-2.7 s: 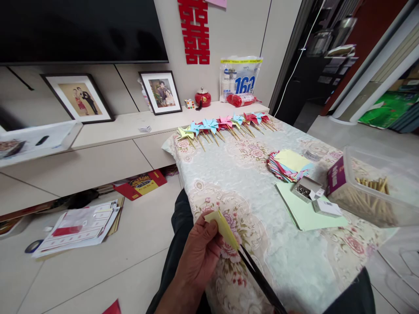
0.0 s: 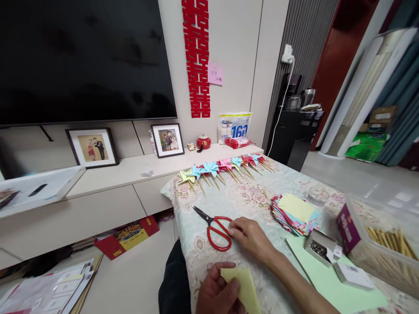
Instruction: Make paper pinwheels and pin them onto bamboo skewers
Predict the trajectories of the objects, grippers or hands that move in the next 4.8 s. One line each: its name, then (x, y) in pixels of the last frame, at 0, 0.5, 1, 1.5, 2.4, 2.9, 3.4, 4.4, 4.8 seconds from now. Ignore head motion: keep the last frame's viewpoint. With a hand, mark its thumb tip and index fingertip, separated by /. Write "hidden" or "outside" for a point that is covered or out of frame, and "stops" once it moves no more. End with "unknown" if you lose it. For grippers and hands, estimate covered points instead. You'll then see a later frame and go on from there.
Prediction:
yellow paper square: (244, 288) (256, 241) (258, 244) (258, 244) (261, 241) (252, 236) (257, 237) (258, 233) (259, 239)
left hand: (241, 271)/(235, 265) (255, 228)/(245, 224) (258, 235)/(247, 228) (258, 237)/(247, 228) (262, 237)/(249, 221) (251, 231)/(243, 225) (251, 231)/(247, 230) (250, 230)/(251, 236) (264, 239)/(257, 230)
right hand: (233, 229)/(232, 234) (271, 216)/(265, 223) (260, 228)/(259, 223) (259, 231)/(258, 225) (263, 227)/(258, 225) (262, 231)/(257, 223) (263, 230)/(258, 223) (262, 232)/(259, 230) (263, 229)/(259, 227)

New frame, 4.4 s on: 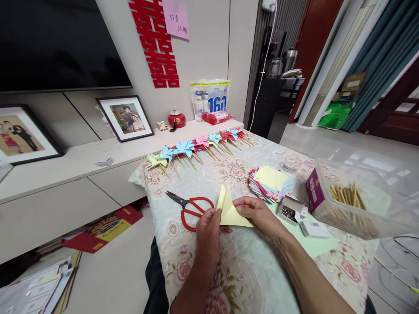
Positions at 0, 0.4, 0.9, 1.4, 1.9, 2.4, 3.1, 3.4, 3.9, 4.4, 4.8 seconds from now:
yellow paper square: (230, 211) (232, 216) (231, 223) (229, 216) (232, 216) (232, 213) (226, 210) (224, 209) (223, 208) (221, 205) (221, 204)
left hand: (223, 209)/(224, 214) (236, 216)/(230, 207) (233, 215)/(229, 210) (232, 213)/(229, 206) (234, 212)/(233, 204) (236, 214)/(233, 203) (229, 209)/(224, 200) (226, 209)/(223, 200) stops
right hand: (235, 210)/(232, 207) (236, 206)/(233, 203) (235, 207)/(232, 206) (243, 202)/(234, 200) (238, 208)/(235, 199) (239, 205)/(237, 195) (244, 199)/(244, 187) (239, 210)/(233, 211) (237, 215)/(230, 217) (231, 222)/(222, 227) (228, 223)/(226, 230)

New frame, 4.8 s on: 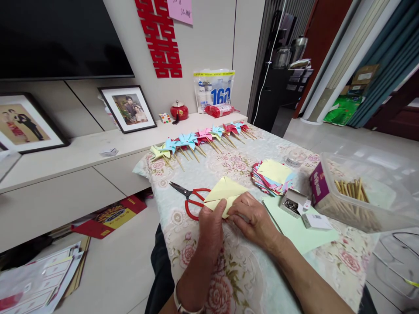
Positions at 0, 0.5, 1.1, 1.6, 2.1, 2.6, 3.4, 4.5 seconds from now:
yellow paper square: (225, 194) (227, 195) (231, 197) (232, 197) (232, 198) (237, 205) stops
left hand: (227, 198)/(226, 191) (230, 200)/(228, 197) (232, 202)/(233, 202) (233, 203)/(235, 210) (233, 203)/(232, 213) (237, 205)/(236, 209) (240, 208)/(238, 212) (243, 210)/(239, 199)
right hand: (232, 213)/(230, 219) (236, 207)/(237, 213) (238, 206)/(240, 213) (239, 206)/(241, 212) (240, 203)/(242, 209) (248, 196)/(247, 180) (245, 205)/(241, 185) (242, 206)/(241, 184)

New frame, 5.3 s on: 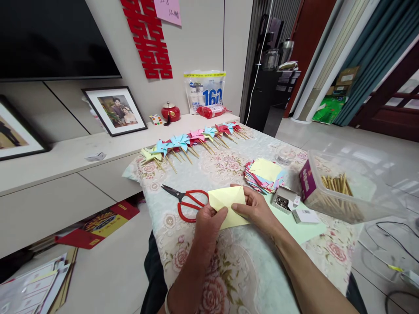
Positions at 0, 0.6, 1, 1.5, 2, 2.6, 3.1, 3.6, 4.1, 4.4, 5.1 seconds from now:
yellow paper square: (229, 206) (219, 202) (218, 201) (221, 202) (222, 202) (223, 202) (227, 205) (235, 215) (238, 214) (238, 215) (240, 197)
left hand: (230, 207)/(229, 199) (219, 202)/(219, 196) (220, 202)/(219, 196) (225, 206)/(224, 199) (227, 207)/(226, 201) (228, 208)/(228, 203) (228, 209)/(229, 202) (228, 221)/(233, 220) (232, 218)/(236, 218) (232, 218)/(237, 218) (245, 201)/(240, 194)
right hand: (232, 206)/(230, 187) (237, 204)/(232, 203) (233, 213)/(227, 214) (231, 213)/(235, 218) (232, 209)/(235, 215) (232, 209)/(236, 215) (241, 194)/(241, 191) (237, 211)/(228, 191) (238, 216)/(228, 193) (239, 216)/(228, 191) (243, 197)/(241, 177)

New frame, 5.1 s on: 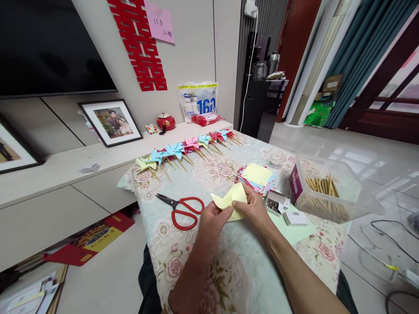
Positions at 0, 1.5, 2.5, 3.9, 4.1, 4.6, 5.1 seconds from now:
yellow paper square: (231, 202) (215, 208) (216, 209) (217, 210) (220, 211) (221, 221) (225, 222)
left hand: (235, 206)/(231, 199) (213, 201)/(216, 201) (221, 209)/(220, 205) (222, 210)/(222, 206) (222, 213)/(223, 210) (217, 225)/(218, 227) (219, 225)/(222, 225)
right hand: (233, 202)/(232, 183) (224, 218)/(223, 219) (226, 214)/(228, 216) (225, 211)/(229, 215) (238, 194)/(238, 187) (225, 222)/(218, 195) (228, 224)/(218, 197)

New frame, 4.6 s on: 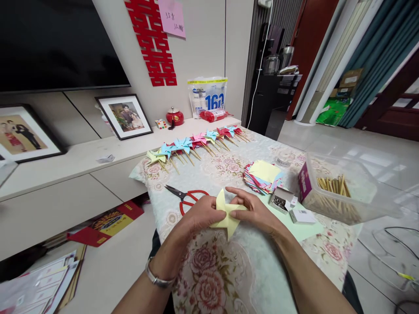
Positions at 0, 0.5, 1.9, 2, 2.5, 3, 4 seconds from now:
yellow paper square: (227, 214) (231, 215) (227, 204) (225, 203) (220, 204) stops
left hand: (222, 217)/(224, 219) (225, 217)/(228, 218) (228, 202)/(227, 197) (226, 202)/(226, 197) (222, 202)/(224, 199) (224, 205)/(225, 202) (225, 205)/(225, 201)
right hand: (231, 214)/(225, 189) (234, 217)/(225, 191) (237, 199)/(235, 183) (238, 198)/(236, 183) (233, 210)/(225, 206) (229, 212)/(227, 214) (230, 214)/(225, 212)

